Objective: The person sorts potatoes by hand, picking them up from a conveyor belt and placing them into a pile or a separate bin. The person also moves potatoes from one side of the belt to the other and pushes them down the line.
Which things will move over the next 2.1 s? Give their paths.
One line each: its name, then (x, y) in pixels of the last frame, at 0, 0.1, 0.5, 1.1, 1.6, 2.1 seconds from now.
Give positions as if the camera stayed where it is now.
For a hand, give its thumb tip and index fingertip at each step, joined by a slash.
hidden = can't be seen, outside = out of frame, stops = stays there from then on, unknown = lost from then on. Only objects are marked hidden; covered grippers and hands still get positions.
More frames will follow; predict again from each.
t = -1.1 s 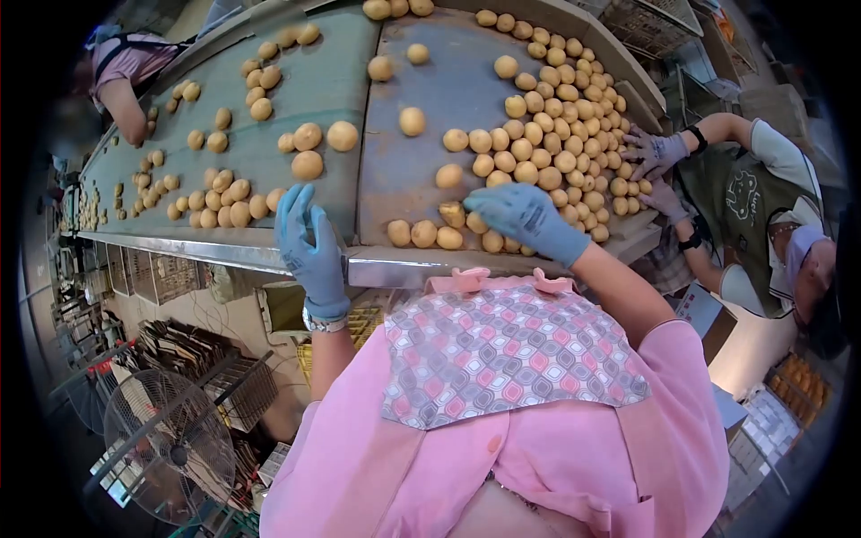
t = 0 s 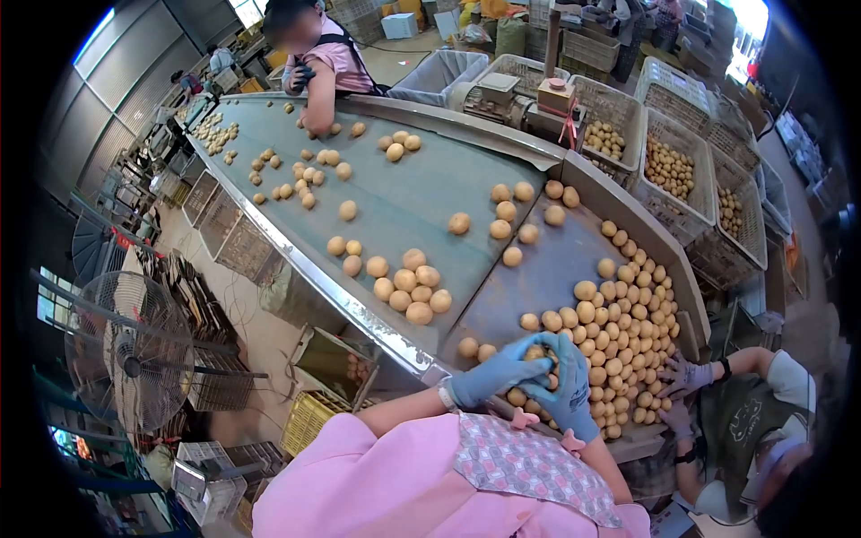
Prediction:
blemished yellow potato: (535, 355) (458, 308) hidden hidden hidden hidden
left hand: (549, 360)/(558, 340) (482, 317)/(481, 297) (314, 343)/(306, 340) (463, 307)/(458, 282) (426, 287)/(423, 267) (404, 281)/(405, 260)
right hand: (525, 380)/(550, 335) (531, 379)/(558, 335) (558, 393)/(571, 369) (541, 390)/(538, 378) (520, 357)/(516, 358) (550, 329)/(544, 323)

